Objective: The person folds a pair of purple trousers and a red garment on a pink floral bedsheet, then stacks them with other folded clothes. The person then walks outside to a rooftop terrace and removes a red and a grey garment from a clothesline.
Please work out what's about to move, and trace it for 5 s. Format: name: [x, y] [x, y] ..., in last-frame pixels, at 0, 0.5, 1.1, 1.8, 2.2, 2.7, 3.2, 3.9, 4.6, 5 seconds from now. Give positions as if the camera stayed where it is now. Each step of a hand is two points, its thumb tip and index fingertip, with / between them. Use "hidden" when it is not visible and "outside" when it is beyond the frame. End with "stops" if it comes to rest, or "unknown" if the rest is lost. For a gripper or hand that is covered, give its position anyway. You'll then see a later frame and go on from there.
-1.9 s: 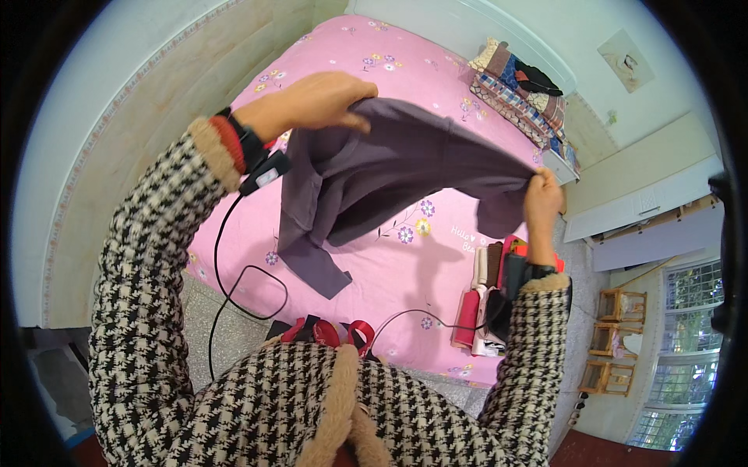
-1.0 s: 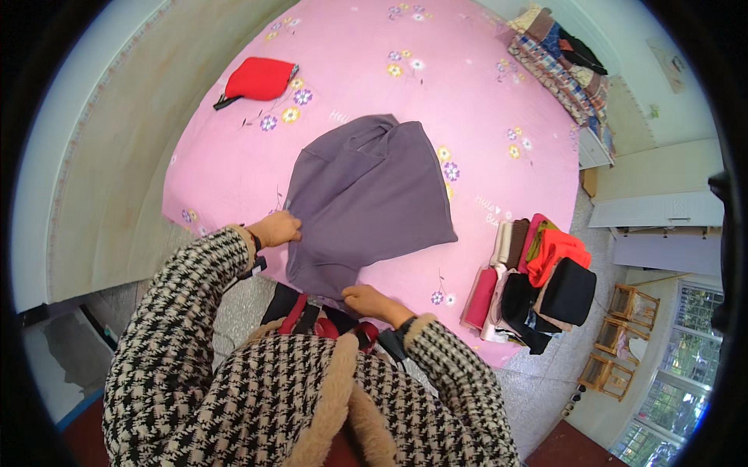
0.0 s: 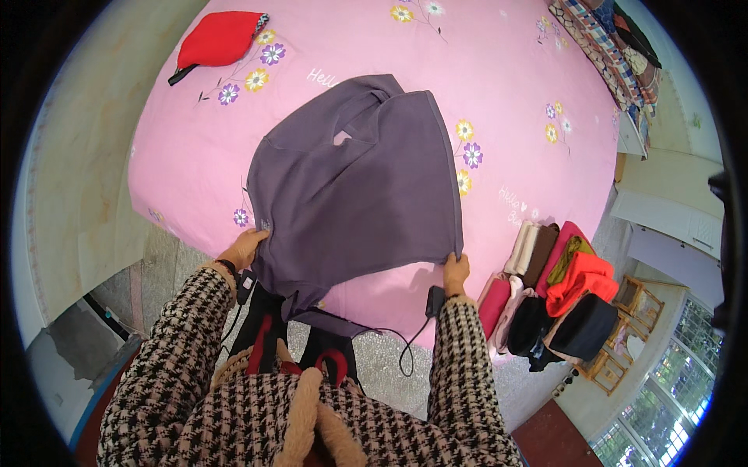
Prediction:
purple long-sleeved top: [356, 198] [346, 221] [349, 230] [345, 269] outside [327, 171] [318, 219] [329, 250] [319, 247] [303, 239]
left hand: [268, 231]/[273, 232] [272, 228]/[283, 232] [280, 205]/[296, 204] [253, 211]/[257, 211] unknown
right hand: [450, 252]/[455, 255] [447, 265]/[455, 267] [509, 259]/[501, 255] [473, 273]/[468, 271] [678, 226]/[668, 214] [448, 239]/[451, 246] [427, 287]/[430, 293] [438, 256]/[443, 248] [447, 246]/[450, 244] [424, 241]/[434, 234]

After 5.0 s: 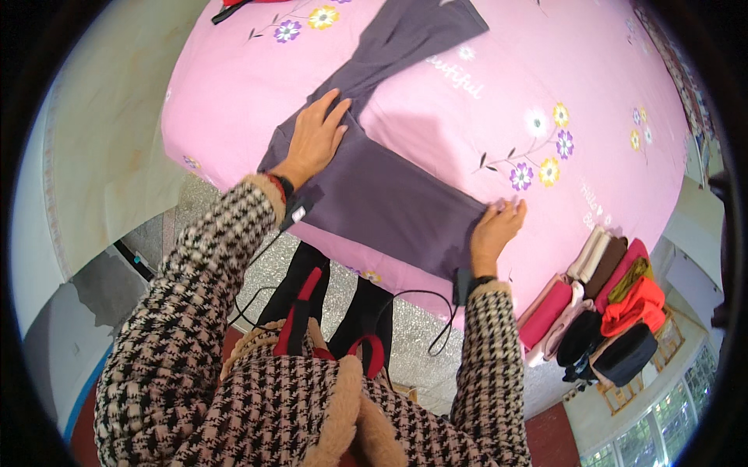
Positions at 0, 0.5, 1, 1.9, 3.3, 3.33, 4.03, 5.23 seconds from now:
purple long-sleeved top: [368, 187] [370, 184] [379, 181] [385, 192] [401, 206] [400, 207] [389, 207] [433, 210]
left hand: [342, 127]/[346, 103] [304, 157]/[308, 155] [313, 182]/[316, 178] [330, 185]/[331, 177] [317, 163]/[325, 151] [320, 166]/[329, 155] [339, 177]/[352, 185] [334, 147]/[329, 145]
right hand: [492, 209]/[503, 203] [455, 117]/[457, 120] [480, 47]/[472, 49] [461, 40]/[457, 49] [323, 275]/[319, 260] [326, 269]/[321, 255] [384, 154]/[387, 145] [394, 187]/[388, 162]

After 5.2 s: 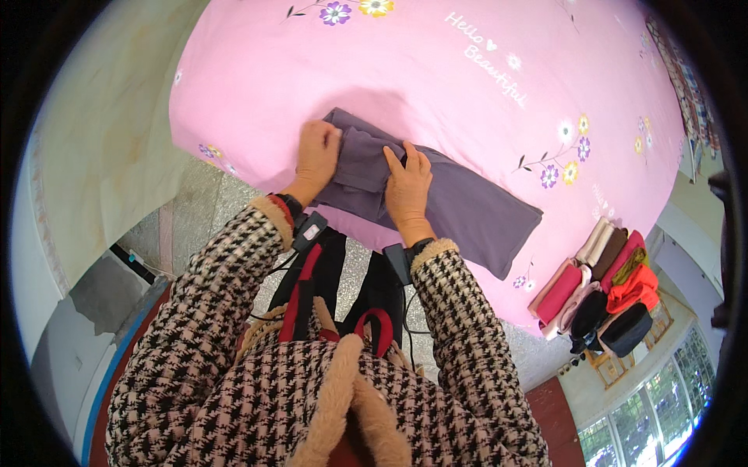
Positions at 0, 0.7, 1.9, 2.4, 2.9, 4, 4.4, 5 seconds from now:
purple long-sleeved top: [438, 196] [462, 213] [458, 218] [461, 218] [475, 224] [514, 259] [671, 367] [631, 346]
left hand: [333, 134]/[327, 132] [415, 218]/[408, 185] [411, 191]/[399, 184] [414, 191]/[406, 186] [444, 236]/[438, 212] [495, 256]/[485, 255] [519, 260]/[514, 259] [461, 232]/[457, 232]
right hand: [398, 174]/[392, 148] [430, 180]/[407, 174] [493, 224]/[513, 215] [497, 261]/[517, 258] [458, 204]/[453, 193] [547, 275]/[529, 261] [657, 392]/[659, 369] [654, 377]/[654, 389]

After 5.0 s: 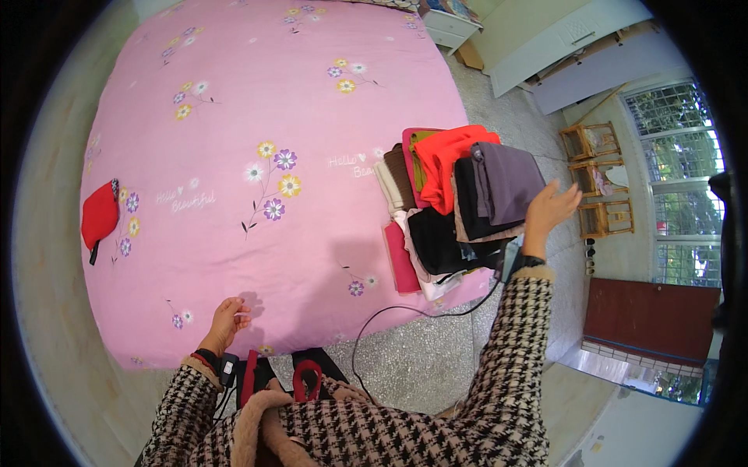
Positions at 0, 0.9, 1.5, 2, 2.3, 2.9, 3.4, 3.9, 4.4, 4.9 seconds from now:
red cardigan with patterned collar: [101, 214] [101, 214] [101, 214] [116, 248] [123, 239] [195, 216] [247, 214] [280, 196] [296, 226] [281, 247]
left hand: [239, 300]/[242, 301] [202, 295]/[205, 295] [132, 276]/[137, 277] [138, 275]/[141, 276] [126, 260]/[131, 261] [129, 265]/[136, 278] [203, 257]/[209, 261] [241, 260]/[235, 231] [258, 265]/[264, 250] [247, 260]/[250, 255]
right hand: [551, 183]/[573, 189] [404, 224]/[413, 215] [269, 293]/[271, 271] [290, 309]/[290, 284] [296, 295]/[299, 275] [285, 249]/[287, 236] [232, 277]/[223, 241] [286, 237]/[268, 217] [310, 241]/[288, 230] [307, 238]/[315, 211]

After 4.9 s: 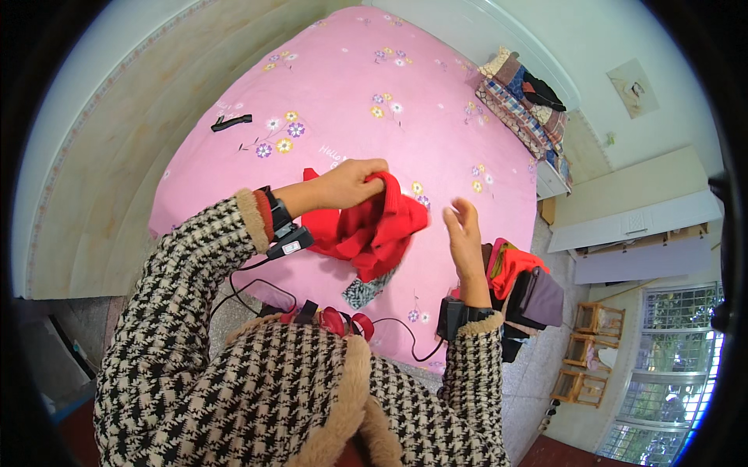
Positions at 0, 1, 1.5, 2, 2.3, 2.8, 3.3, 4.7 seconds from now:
red cardigan with patterned collar: [374, 224] [459, 279] [433, 186] [419, 94] [364, 214] [340, 256] [328, 275] [387, 112]
left hand: [380, 185]/[382, 185] [341, 198]/[346, 196] [295, 16]/[293, 16] [229, 12]/[239, 2] [233, 208]/[236, 207] [214, 282]/[219, 282] [229, 224]/[224, 216] outside
right hand: [443, 211]/[453, 202] [638, 274]/[623, 271] [617, 235]/[611, 227] [590, 228]/[589, 213] [441, 293]/[437, 282] [407, 345]/[405, 341] [405, 321]/[412, 324] [577, 178]/[570, 181]

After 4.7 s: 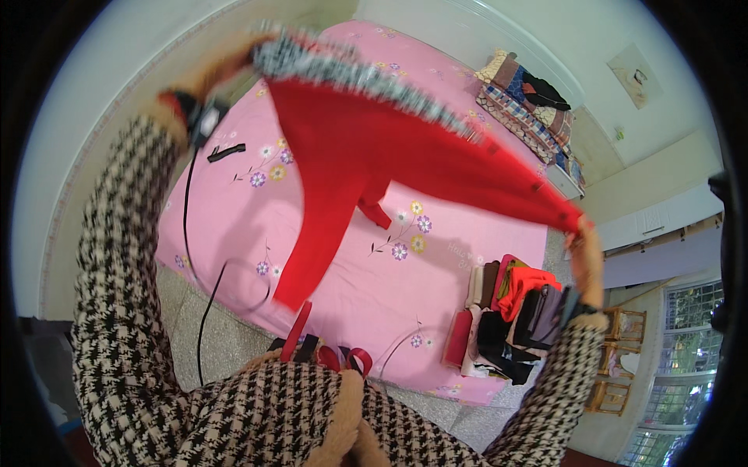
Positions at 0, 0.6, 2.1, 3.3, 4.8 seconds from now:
red cardigan with patterned collar: [386, 140] [358, 195] [322, 272] [329, 243] [335, 257]
left hand: [274, 38]/[281, 39] [251, 182]/[255, 178] [241, 248]/[235, 247] [266, 271]/[263, 277] [278, 270]/[290, 248]
right hand: [582, 218]/[575, 220] [470, 268]/[467, 269] [420, 288]/[423, 281] [375, 130]/[370, 131] [304, 298]/[298, 302]

